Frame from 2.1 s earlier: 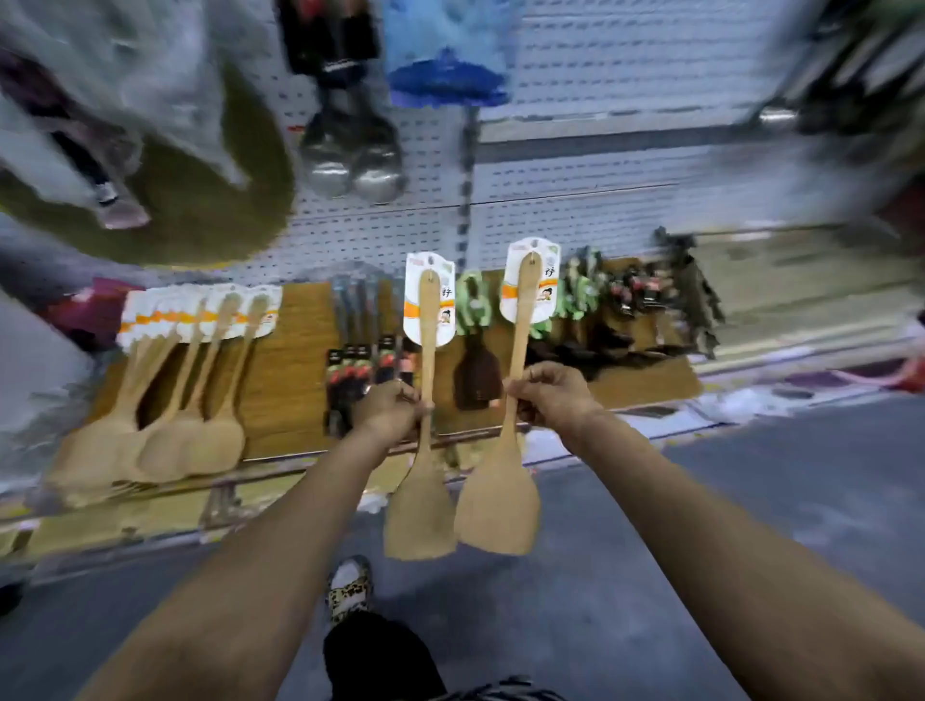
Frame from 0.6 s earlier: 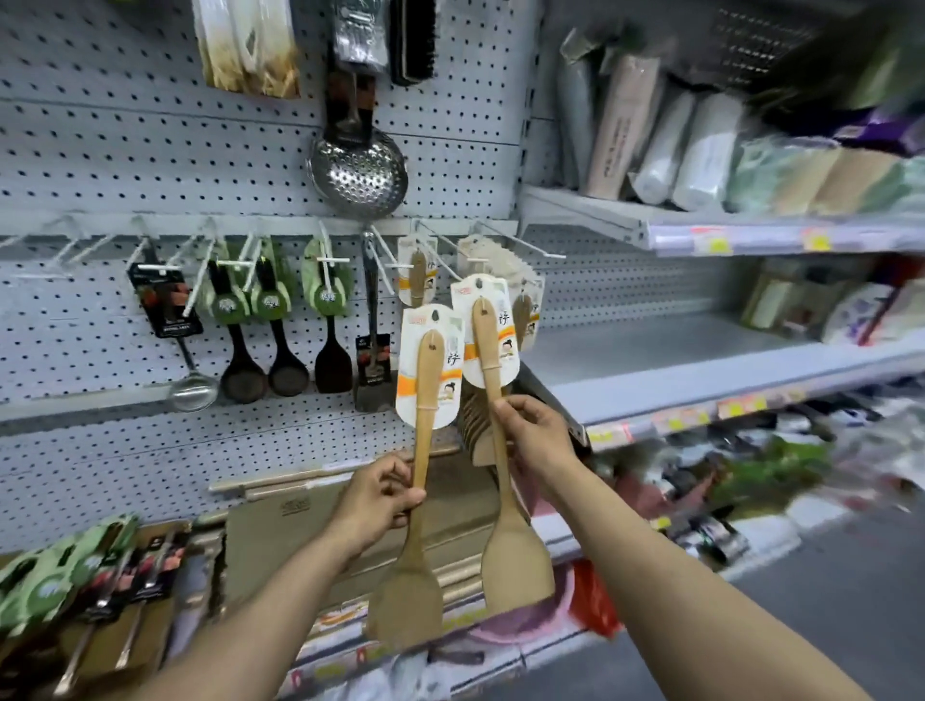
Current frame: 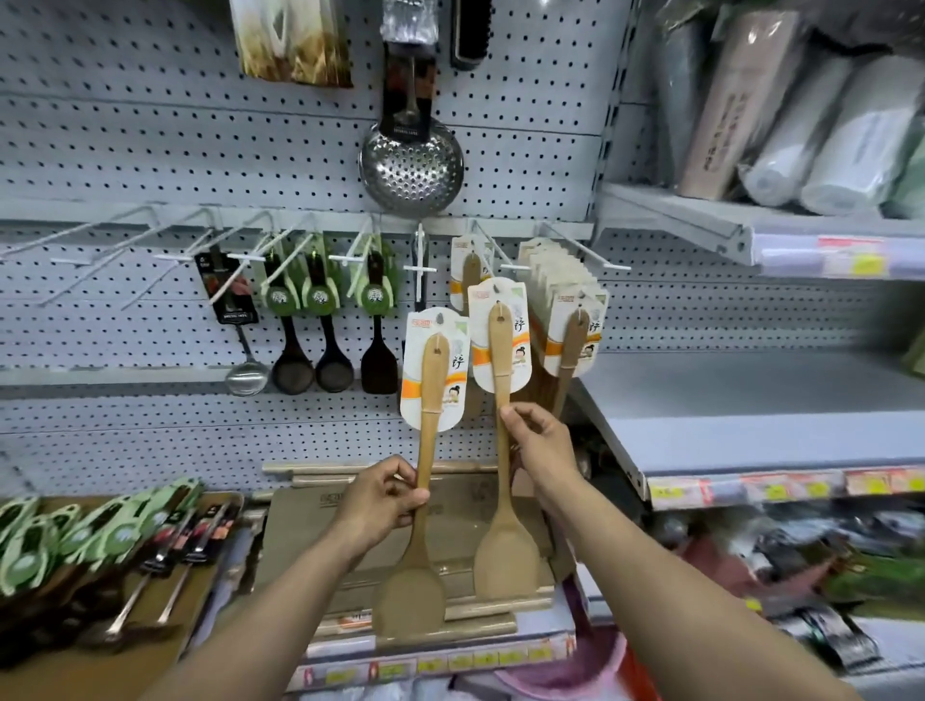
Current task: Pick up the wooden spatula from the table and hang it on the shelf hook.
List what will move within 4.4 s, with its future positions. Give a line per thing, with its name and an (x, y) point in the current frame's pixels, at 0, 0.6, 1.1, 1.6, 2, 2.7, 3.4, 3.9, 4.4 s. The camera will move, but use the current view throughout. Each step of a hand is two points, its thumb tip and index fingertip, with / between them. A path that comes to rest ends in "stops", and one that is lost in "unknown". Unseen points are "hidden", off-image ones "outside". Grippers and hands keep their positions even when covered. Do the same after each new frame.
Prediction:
wooden spatula with card label: (503, 441) (470, 367) (471, 355) (473, 342) (473, 342) (473, 342) hidden hidden hidden
wooden spatula with card label: (422, 484) (422, 428) (422, 424) (446, 444) (480, 450) (487, 418) (468, 351) stops
left hand: (424, 495)/(415, 491) (422, 443)/(412, 440) (423, 443)/(414, 441) (447, 469)/(439, 465) (479, 477)/(471, 472) (488, 431)/(480, 428) (466, 380)/(463, 374) (448, 385)/(442, 369) (232, 421)/(214, 365)
right hand: (506, 409)/(498, 412) (474, 350)/(472, 350) (474, 342)/(473, 345) (473, 339)/(465, 352) (499, 354)/(502, 355) (497, 321)/(497, 321) (478, 287)/(477, 294) (474, 319)/(491, 318) (331, 398)/(349, 338)

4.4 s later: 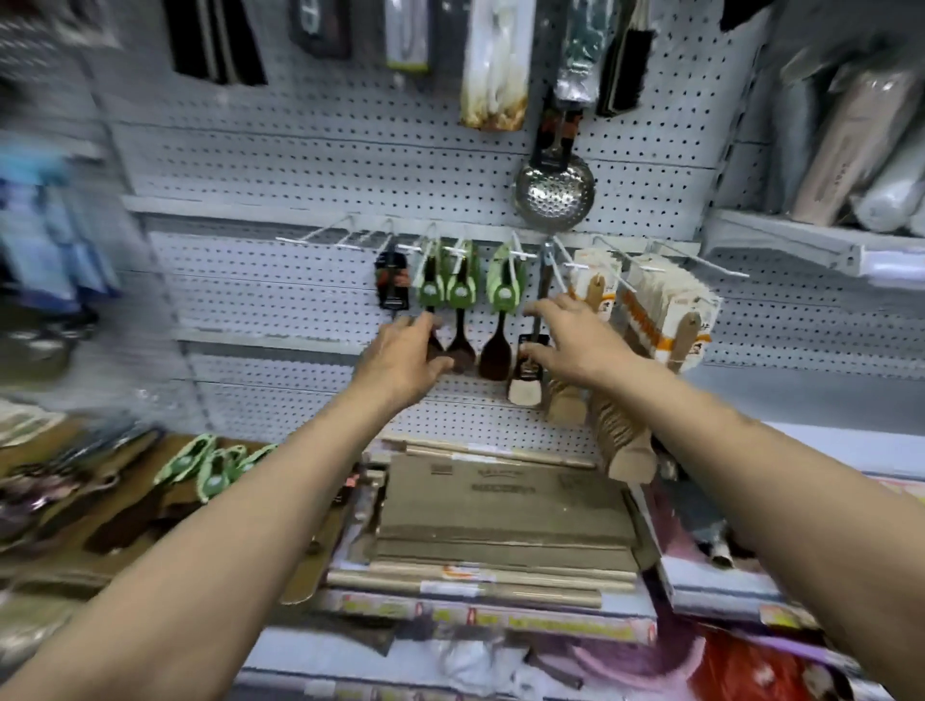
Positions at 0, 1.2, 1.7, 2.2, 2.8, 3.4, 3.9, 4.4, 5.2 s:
wooden spatula with card label: hidden hidden outside outside outside outside outside (42, 487) (491, 465)
wooden spatula with card label: hidden hidden outside outside outside outside outside (38, 468) (424, 438)
left hand: (452, 357)/(439, 320) outside outside outside outside outside outside (13, 483)/outside (411, 459)/(401, 449)
right hand: (521, 347)/(529, 309) outside outside outside outside outside outside (64, 480)/(56, 479) (508, 423)/(516, 421)

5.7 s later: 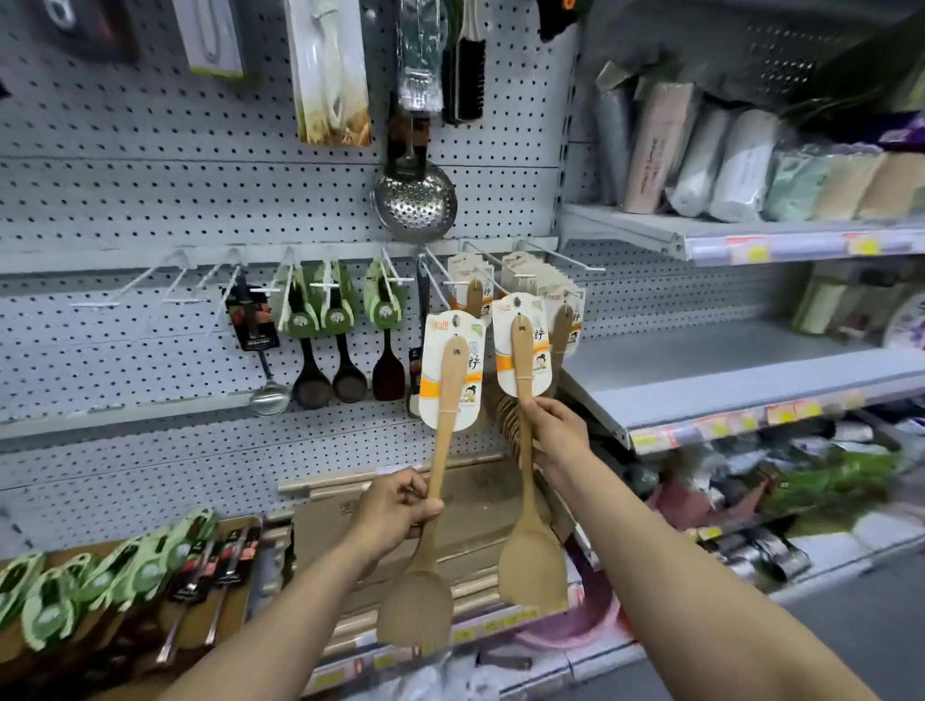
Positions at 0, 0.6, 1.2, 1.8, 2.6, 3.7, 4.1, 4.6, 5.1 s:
wooden spatula with card label: (526, 451) (520, 406) (487, 358) (496, 335) (496, 335) hidden hidden hidden hidden
wooden spatula with card label: (437, 480) (459, 446) (443, 410) (468, 425) (511, 411) (475, 361) (472, 355) stops
left hand: (443, 506)/(430, 503) (465, 466)/(455, 462) (449, 424)/(441, 425) (478, 448)/(470, 447) (511, 435)/(505, 433) (478, 388)/(473, 384) (454, 392)/(439, 362) (346, 430)/(318, 380) outside
right hand: (523, 400)/(521, 402) (514, 374)/(510, 376) (483, 343)/(483, 342) (498, 337)/(488, 346) (510, 329)/(506, 331) (481, 309)/(480, 312) (483, 354)/(491, 334) (430, 401)/(419, 350) outside

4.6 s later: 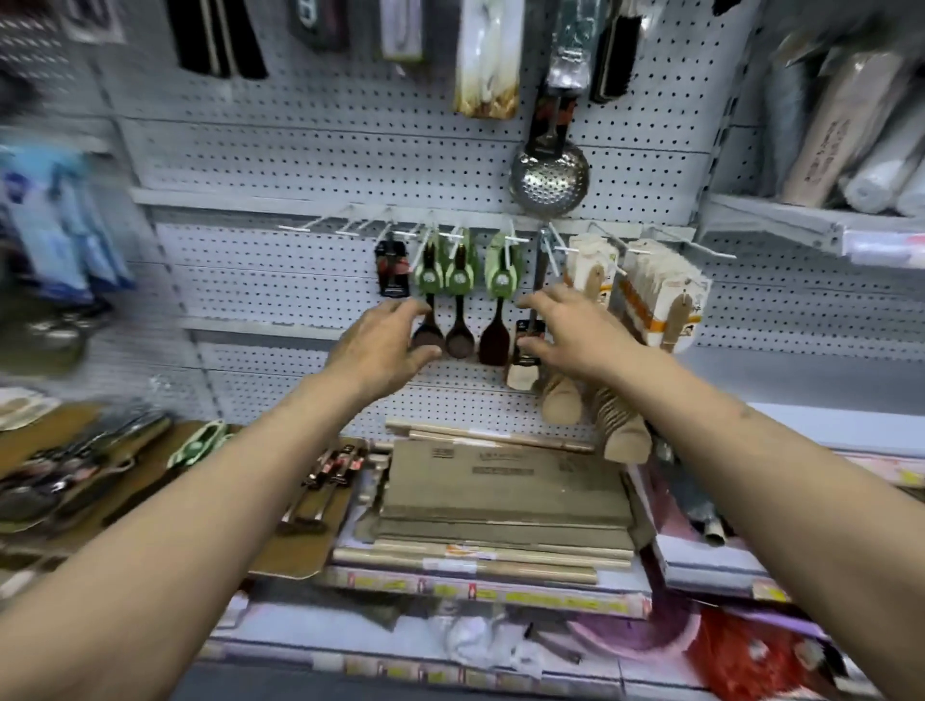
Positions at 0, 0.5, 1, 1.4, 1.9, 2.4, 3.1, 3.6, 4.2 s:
left hand: (437, 347)/(424, 304) (119, 364)/(104, 316) outside outside outside outside outside outside outside
right hand: (511, 341)/(513, 299) (185, 346)/(196, 295) outside outside outside outside outside outside outside

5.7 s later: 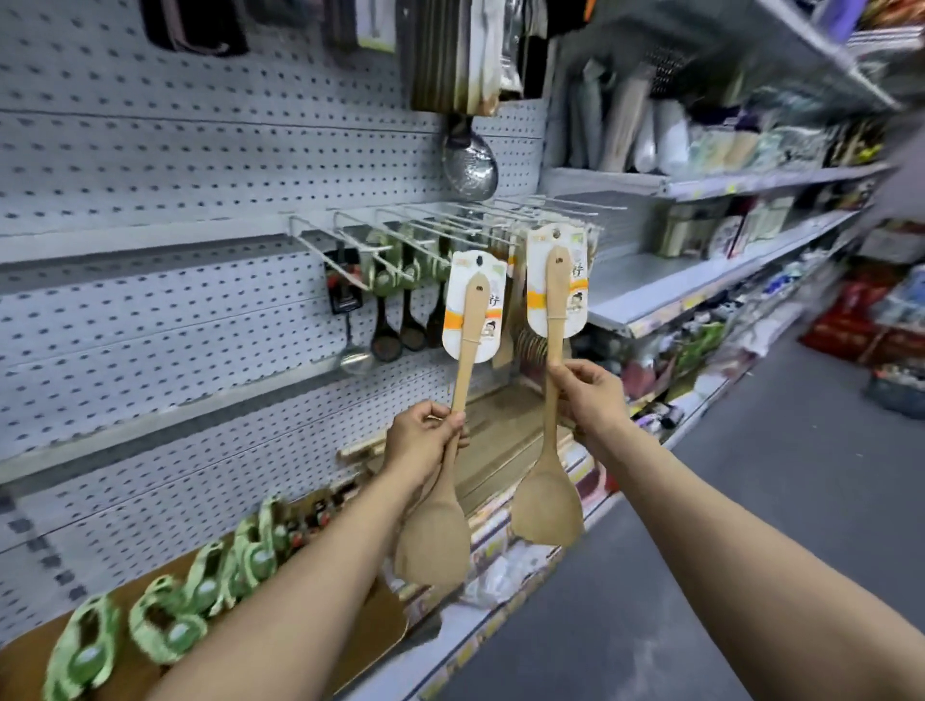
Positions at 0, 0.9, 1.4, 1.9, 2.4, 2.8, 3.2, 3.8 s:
wooden spatula with card label: (552, 390) (607, 330) (585, 317) (542, 300) (532, 291) (570, 265) (570, 265) hidden
wooden spatula with card label: (455, 422) (560, 361) (554, 350) (520, 337) (533, 334) (578, 326) (579, 310) (546, 301)
left hand: (457, 422)/(452, 423) (566, 367)/(562, 364) (558, 358)/(556, 356) (523, 343)/(521, 342) (537, 341)/(536, 339) (568, 344)/(568, 340) (570, 329)/(571, 325) (540, 317)/(539, 315)
right hand: (550, 368)/(548, 372) (597, 298)/(600, 304) (578, 292)/(575, 297) (536, 281)/(537, 285) (535, 277)/(531, 284) (574, 263)/(565, 269) (573, 256)/(568, 256) (539, 250)/(536, 250)

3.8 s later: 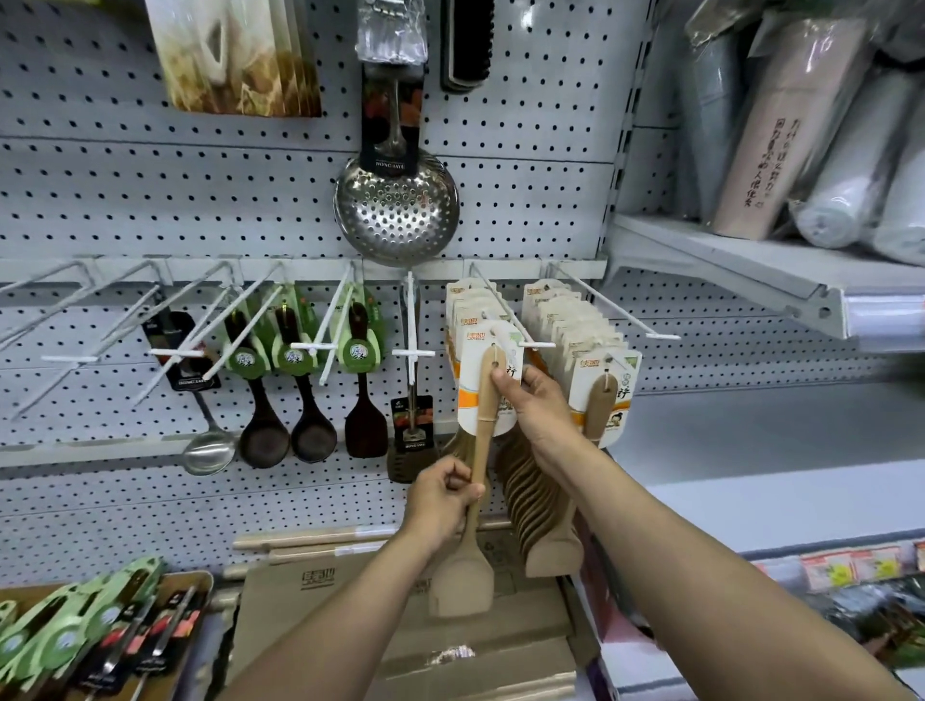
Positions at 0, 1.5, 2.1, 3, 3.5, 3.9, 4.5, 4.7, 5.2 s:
wooden spatula with card label: (478, 470) (466, 443) stops
left hand: (480, 489)/(474, 486) (96, 668)/(89, 542) unknown
right hand: (491, 371)/(488, 369) (324, 583)/(362, 467) unknown

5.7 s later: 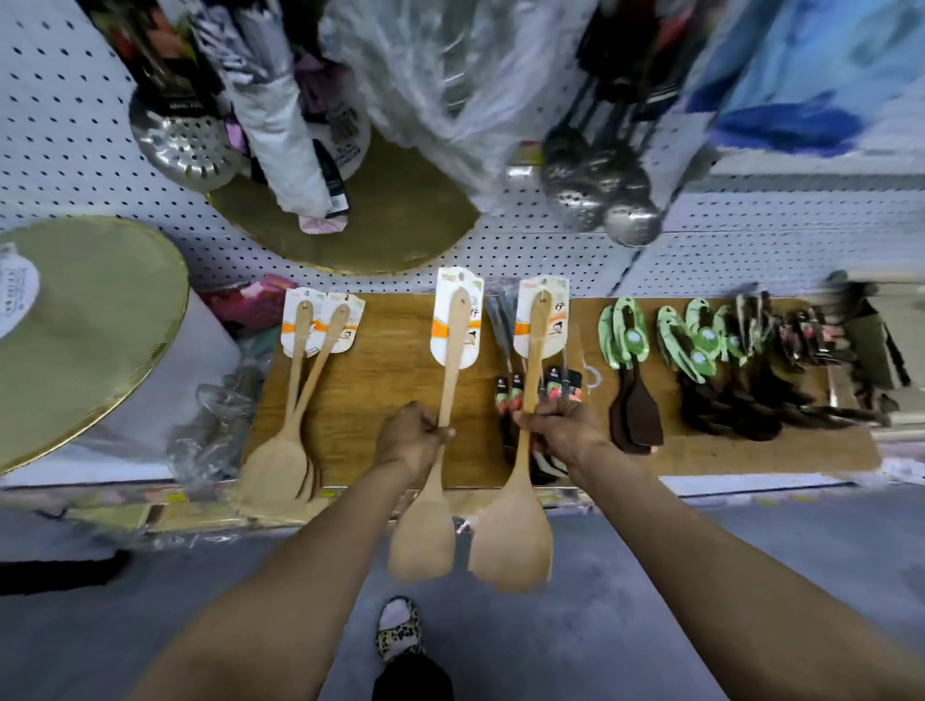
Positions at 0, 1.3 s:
wooden spatula with card label: (526, 431) outside
wooden spatula with card label: (442, 423) outside
left hand: (459, 430)/(443, 428) outside
right hand: (521, 423)/(537, 420) outside

